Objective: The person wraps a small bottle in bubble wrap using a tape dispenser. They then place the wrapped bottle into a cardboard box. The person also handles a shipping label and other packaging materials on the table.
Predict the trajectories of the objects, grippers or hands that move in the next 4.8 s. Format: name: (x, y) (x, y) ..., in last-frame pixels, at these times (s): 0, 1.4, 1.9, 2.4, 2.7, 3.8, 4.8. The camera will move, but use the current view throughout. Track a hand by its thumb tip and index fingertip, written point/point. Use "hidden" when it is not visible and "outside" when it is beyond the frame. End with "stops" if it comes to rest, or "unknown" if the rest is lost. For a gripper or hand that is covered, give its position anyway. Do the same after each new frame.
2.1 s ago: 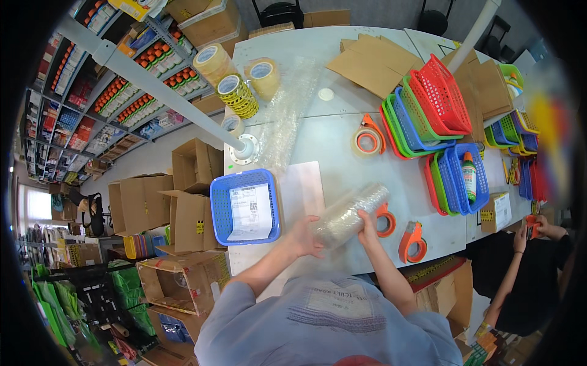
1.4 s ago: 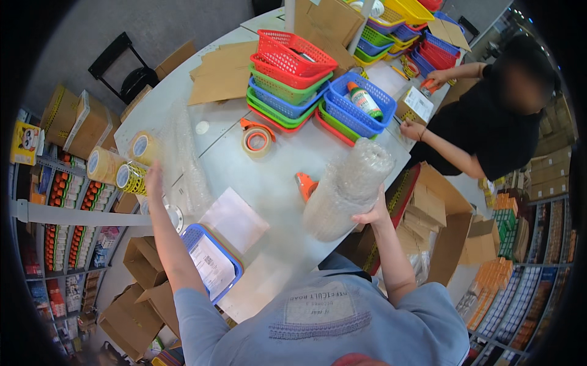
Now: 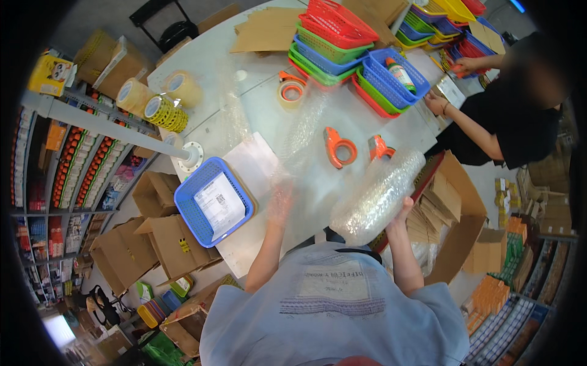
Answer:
bubble-wrapped bottle: (378, 198) (395, 179) (352, 206) (298, 202) (298, 198) (305, 183) (305, 204)
clear bubble wrap sheet: (301, 142) (304, 162) (284, 164) (283, 166) (283, 166) (314, 172) (301, 178)
left hand: (267, 190)/(271, 178) (298, 161)/(293, 146) (320, 190)/(316, 171) (316, 263)/(317, 251) (305, 219)/(292, 183) (293, 216)/(272, 171) (300, 231)/(291, 185)
right hand: (405, 199)/(386, 177) (420, 180)/(414, 163) (383, 192)/(367, 180) (303, 189)/(310, 185) (313, 195)/(318, 189) (341, 190)/(349, 197) (334, 201)/(339, 203)

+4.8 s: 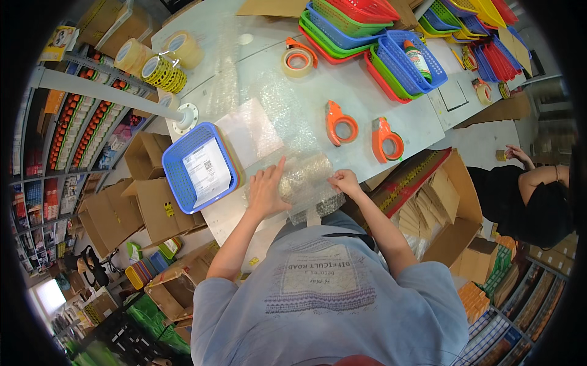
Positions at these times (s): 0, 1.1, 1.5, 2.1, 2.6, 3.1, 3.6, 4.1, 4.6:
bubble-wrapped bottle: (295, 179) (284, 174) (281, 160) (282, 168) (287, 173) (286, 178) (288, 177) (283, 180) (278, 164)
clear bubble wrap sheet: (295, 151) (280, 145) (280, 135) (282, 139) (283, 148) (284, 152) (283, 149) (279, 159) (274, 142)
left hand: (287, 206)/(283, 157) (298, 185)/(287, 158) (288, 158)/(286, 144) (281, 194)/(272, 151) (276, 203)/(275, 156) (272, 204)/(267, 161) (276, 204)/(270, 163) (306, 221)/(288, 174) (285, 175)/(276, 146)
right hand: (328, 179)/(333, 182) (317, 180)/(311, 173) (298, 186)/(286, 168) (299, 188)/(286, 175) (331, 203)/(327, 181) (325, 193)/(323, 172) (325, 198)/(324, 178) (328, 200)/(325, 198) (303, 182)/(293, 173)

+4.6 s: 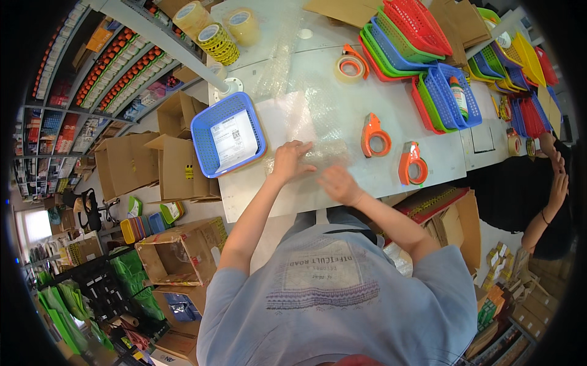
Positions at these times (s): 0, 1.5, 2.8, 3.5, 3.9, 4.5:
bubble-wrapped bottle: (308, 158) (314, 157) (309, 164) (307, 162) (317, 160) (320, 161)
clear bubble wrap sheet: (312, 135) (317, 139) (310, 159) (307, 162) (317, 160) (320, 161)
clear bubble wrap sheet: (280, 60) (280, 60) (280, 60) (275, 65) (288, 59) (302, 51)
clear bubble wrap sheet: (280, 60) (280, 60) (280, 60) (275, 65) (288, 59) (302, 51)
left hand: (312, 171)/(312, 141) (314, 179)/(315, 140) (322, 178)/(321, 144) (326, 175)/(319, 146) (327, 183)/(323, 149) (324, 180)/(312, 148)
right hand: (328, 181)/(322, 170) (315, 166)/(319, 151) (335, 178)/(330, 148) (287, 93)/(298, 97) (308, 63)/(312, 62) (364, 155)/(367, 149)

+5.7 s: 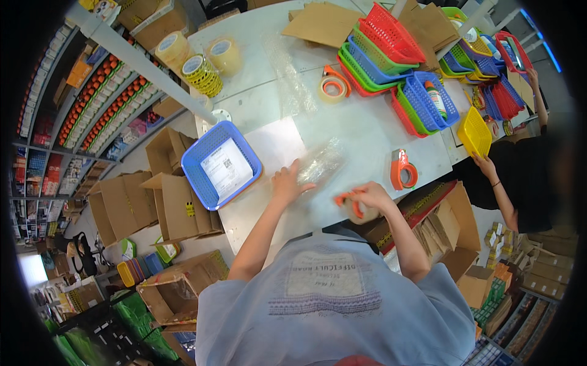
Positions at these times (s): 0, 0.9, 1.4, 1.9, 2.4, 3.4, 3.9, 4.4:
bubble-wrapped bottle: (312, 168) (308, 165) (313, 167) (314, 168) (319, 158) stops
clear bubble wrap sheet: (312, 168) (308, 165) (313, 167) (314, 168) (319, 158) stops
clear bubble wrap sheet: (293, 78) (293, 78) (293, 78) (293, 78) (293, 78) (293, 78) (290, 84) (304, 57)
clear bubble wrap sheet: (293, 78) (293, 78) (293, 78) (293, 78) (293, 78) (293, 78) (288, 80) (299, 59)
orange tape dispenser: (358, 206) (370, 170) stops
left hand: (315, 191)/(292, 161) (301, 181)/(285, 165) (307, 190)/(301, 184) (321, 185)/(315, 166) (327, 172)/(319, 155) (324, 181)/(318, 166) (316, 194)/(278, 155) (274, 110)/(272, 103)
right hand: (355, 198)/(353, 197) (312, 183)/(322, 161) (328, 181)/(334, 170) (329, 183)/(320, 166) (333, 169)/(325, 152) (333, 167)/(327, 149) (305, 106)/(308, 102) (329, 43)/(333, 44)

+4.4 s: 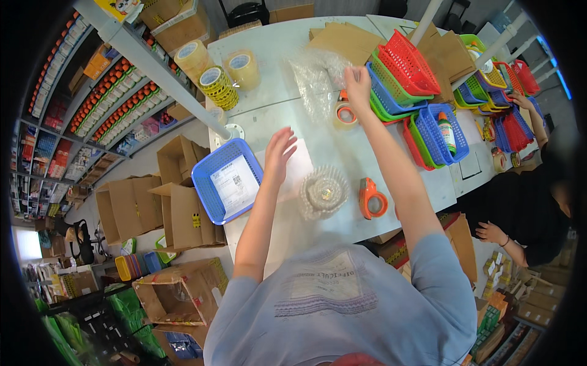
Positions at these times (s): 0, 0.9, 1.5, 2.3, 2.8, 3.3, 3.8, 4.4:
clear bubble wrap sheet: (320, 82) (485, 214) (496, 228) (493, 205) (459, 251) (439, 237) (443, 237) (451, 235)
clear bubble wrap sheet: (315, 84) (290, 85) (341, 115) stops
left hand: (286, 136)/(285, 127) (270, 116)/(263, 125) (445, 239)/(465, 215) (438, 234)/(445, 200) (430, 217)/(445, 215) (429, 229)/(447, 197) (424, 194)/(443, 212) (413, 198)/(419, 182)
right hand: (345, 71)/(350, 72) (514, 292)/(522, 291) (498, 245)/(521, 206) (457, 225)/(482, 213) (472, 223)/(481, 205) (457, 211)/(453, 208) (452, 217)/(451, 217) (477, 251)/(469, 236)

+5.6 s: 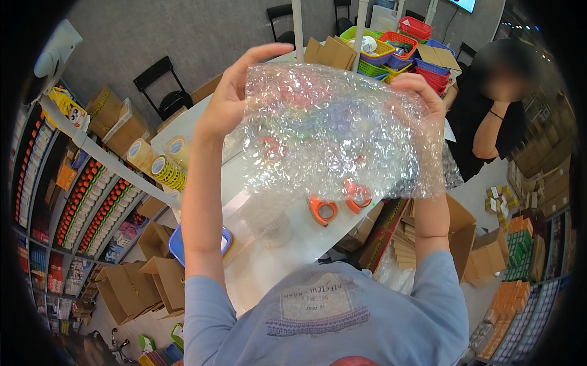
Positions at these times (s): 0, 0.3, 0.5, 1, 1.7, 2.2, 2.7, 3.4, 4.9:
clear bubble wrap sheet: (339, 131) (330, 128) (328, 140) (323, 113) (309, 102) (321, 135) (312, 140) (278, 127) (271, 99)
left hand: (282, 96)/(290, 51) (280, 89)/(278, 47) (293, 122)/(289, 97) (240, 58)/(244, 62) (265, 105)/(260, 97) (278, 142)/(269, 134) (272, 111)/(281, 101) (234, 95)/(242, 73) (220, 104)/(244, 78)
right hand: (387, 105)/(396, 71) (368, 114)/(373, 93) (369, 91)/(378, 80) (377, 97)/(382, 66) (383, 96)/(376, 84) (357, 120)/(354, 107) (358, 102)/(344, 96) (344, 86)/(351, 47) (302, 63)/(276, 14)

